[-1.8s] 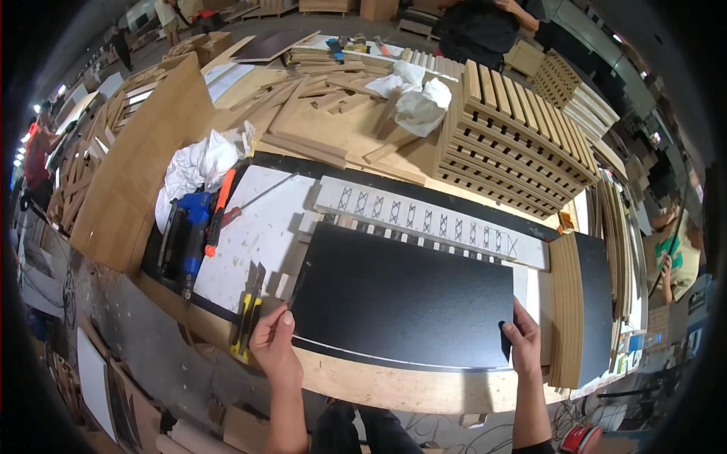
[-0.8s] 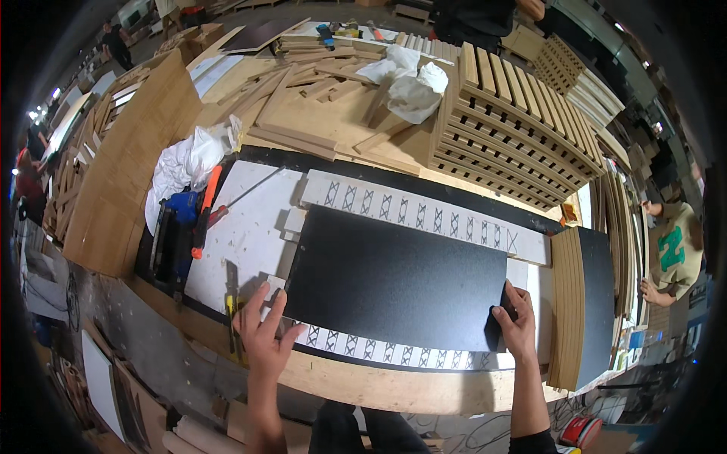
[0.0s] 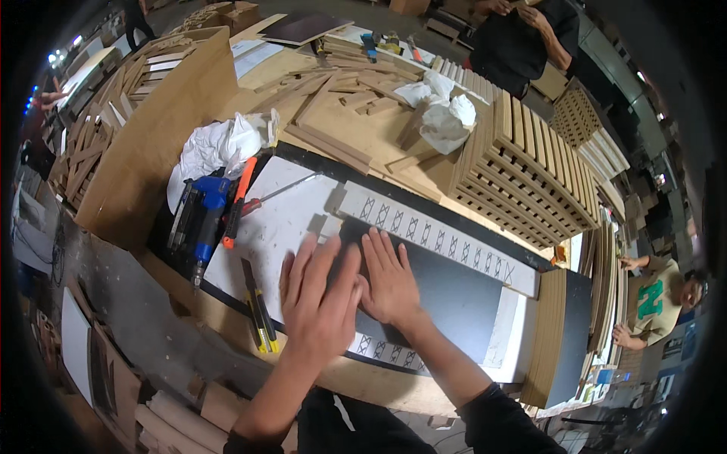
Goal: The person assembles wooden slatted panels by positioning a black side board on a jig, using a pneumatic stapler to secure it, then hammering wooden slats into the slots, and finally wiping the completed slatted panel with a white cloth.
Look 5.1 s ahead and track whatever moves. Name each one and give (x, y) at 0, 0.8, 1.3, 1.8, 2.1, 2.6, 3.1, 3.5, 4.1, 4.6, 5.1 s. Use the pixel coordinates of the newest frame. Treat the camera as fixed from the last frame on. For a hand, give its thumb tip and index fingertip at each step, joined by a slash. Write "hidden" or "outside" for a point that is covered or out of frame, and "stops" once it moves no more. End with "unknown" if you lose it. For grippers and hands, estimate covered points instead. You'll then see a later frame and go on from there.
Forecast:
black board with wooden slats: (418, 297) (416, 294) (416, 294) (417, 296) (417, 290) (424, 294) (442, 302) (430, 293) (418, 301) (428, 303) (426, 300)
left hand: (361, 294)/(351, 255) (356, 243)/(346, 216) (333, 319)/(341, 266) (342, 315)/(347, 258) (339, 315)/(331, 252) (343, 319)/(338, 261) (311, 300)/(312, 246) (303, 306)/(306, 260) (331, 317)/(330, 258) (329, 316)/(337, 277) (333, 310)/(337, 262)
right hand: (357, 276)/(371, 235) (356, 328)/(376, 274) (358, 337)/(383, 281) (395, 341)/(421, 295) (477, 341)/(488, 330) (478, 347)/(484, 337) (456, 353)/(469, 333) (441, 343)/(454, 325) (324, 332)/(338, 283) (327, 321)/(337, 275) (328, 322)/(338, 284)

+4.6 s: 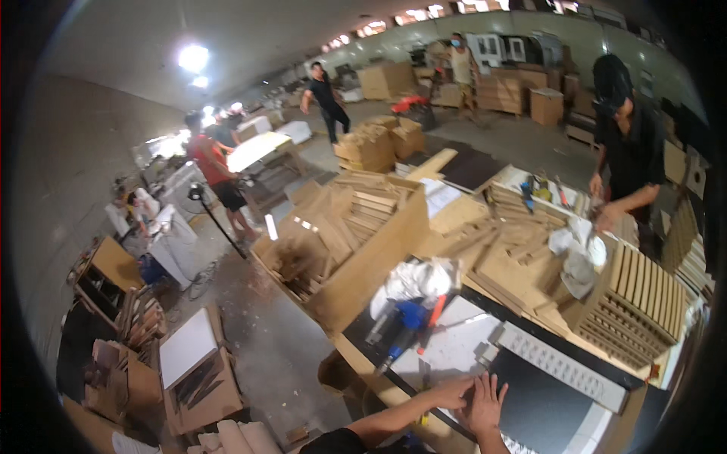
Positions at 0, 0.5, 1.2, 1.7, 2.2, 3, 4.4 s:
blue pneumatic stapler: (400, 326) (400, 326) (400, 326) (400, 326) (391, 314) (384, 314) (468, 429)
left hand: (464, 405)/(477, 380) (468, 401)/(481, 369) (457, 416)/(476, 375) (453, 409)/(470, 373) (393, 330)/(403, 317) (389, 323)/(379, 300) (332, 381)/(369, 382)
right hand: (460, 408)/(480, 377) (462, 409)/(478, 384) (468, 416)/(482, 392) (465, 413)/(479, 391) (469, 409)/(481, 387) (473, 409)/(484, 386) (483, 446)/(466, 444)

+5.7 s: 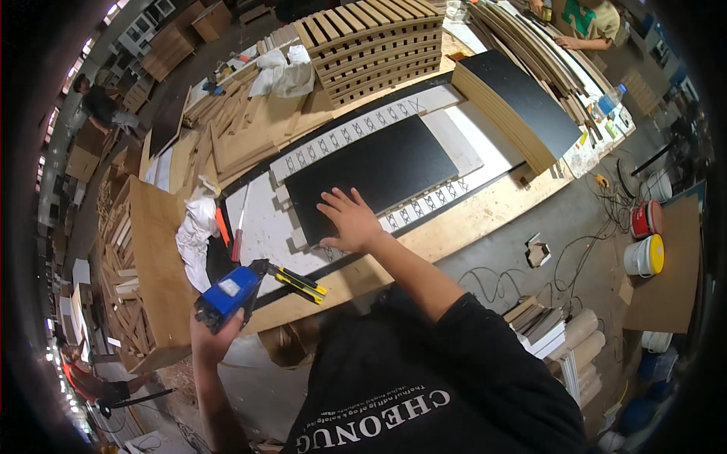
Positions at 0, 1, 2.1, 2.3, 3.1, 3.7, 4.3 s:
blue pneumatic stapler: (231, 295) (267, 172) (273, 181) (274, 182) hidden hidden hidden
left hand: (241, 316)/(231, 306) (270, 196)/(265, 188) (268, 205)/(259, 196) (275, 202)/(264, 188) (281, 316)/(276, 309) (326, 310)/(314, 299) (330, 305)/(320, 294)
right hand: (326, 243)/(321, 206) (322, 178)/(326, 144) (326, 172)/(327, 138) (323, 185)/(321, 149) (321, 250)/(311, 224) (311, 253)/(298, 232) (317, 256)/(301, 238)

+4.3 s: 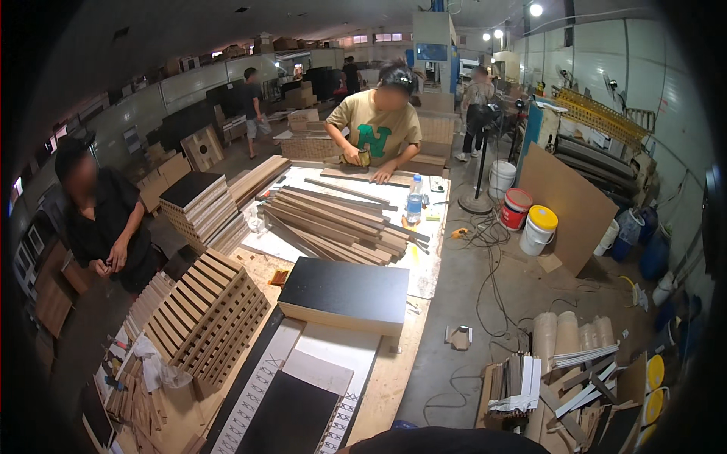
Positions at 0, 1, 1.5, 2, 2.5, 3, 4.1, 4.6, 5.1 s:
black board with wooden slats: (287, 420) (287, 420) (287, 420) (287, 420) (287, 420) (287, 420) (287, 420) (287, 420) (288, 405)
right hand: outside outside outside outside/(274, 453) unknown

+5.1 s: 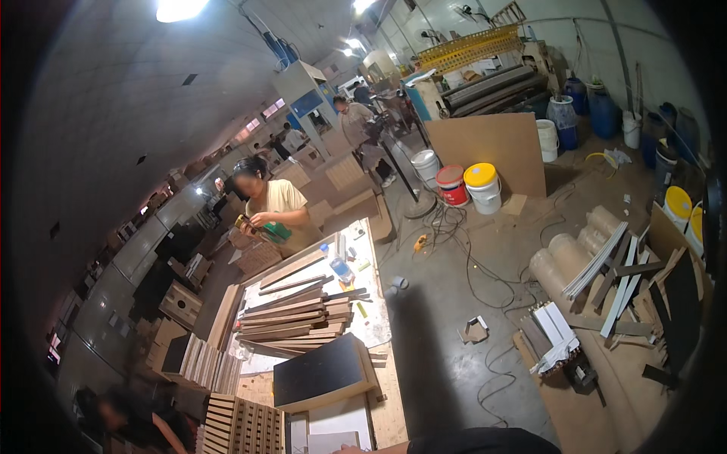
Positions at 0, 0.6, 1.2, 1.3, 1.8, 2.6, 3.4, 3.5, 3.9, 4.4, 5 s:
right hand: outside outside (342, 403)/(341, 399) (345, 400)/(337, 405) (345, 395)/(345, 410) (399, 423)/(386, 421) outside outside outside outside/(292, 435) outside/(304, 447)

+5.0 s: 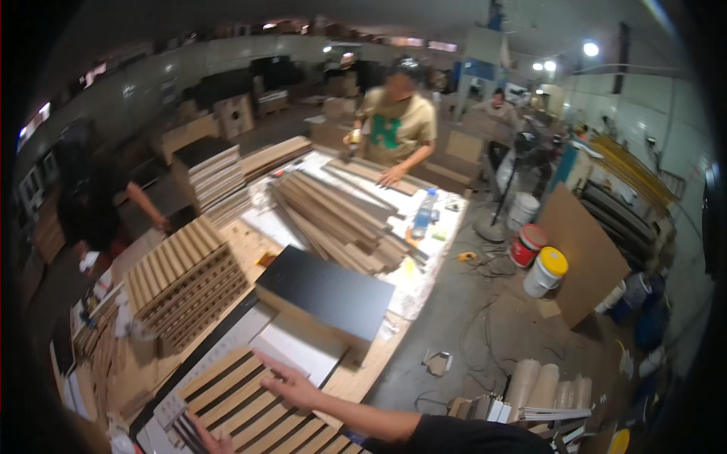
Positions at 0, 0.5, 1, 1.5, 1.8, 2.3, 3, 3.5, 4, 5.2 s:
black board with wooden slats: (259, 414) (259, 431) (259, 426) (246, 432) (251, 436) (302, 384) (338, 353) (342, 344) (340, 327) (343, 338)
orange-handled hammer: (148, 453) (148, 453) (148, 453) (148, 453) (148, 453) (148, 453) (148, 453) (148, 453) outside (223, 334)
left hand: (222, 433)/(197, 414) (221, 431)/(183, 411) (215, 418)/(171, 401) (210, 422)/(168, 408) (220, 429)/(179, 416) (245, 452)/(222, 439) outside outside outside (224, 345)/(227, 343)
right hand: (264, 380)/(257, 350) (268, 387)/(254, 351) (267, 380)/(255, 345) (258, 388)/(228, 337) (263, 392)/(247, 367) (331, 371)/(328, 355) (344, 344)/(348, 323) (348, 336)/(346, 313) (351, 326)/(353, 299) (278, 324)/(292, 320)

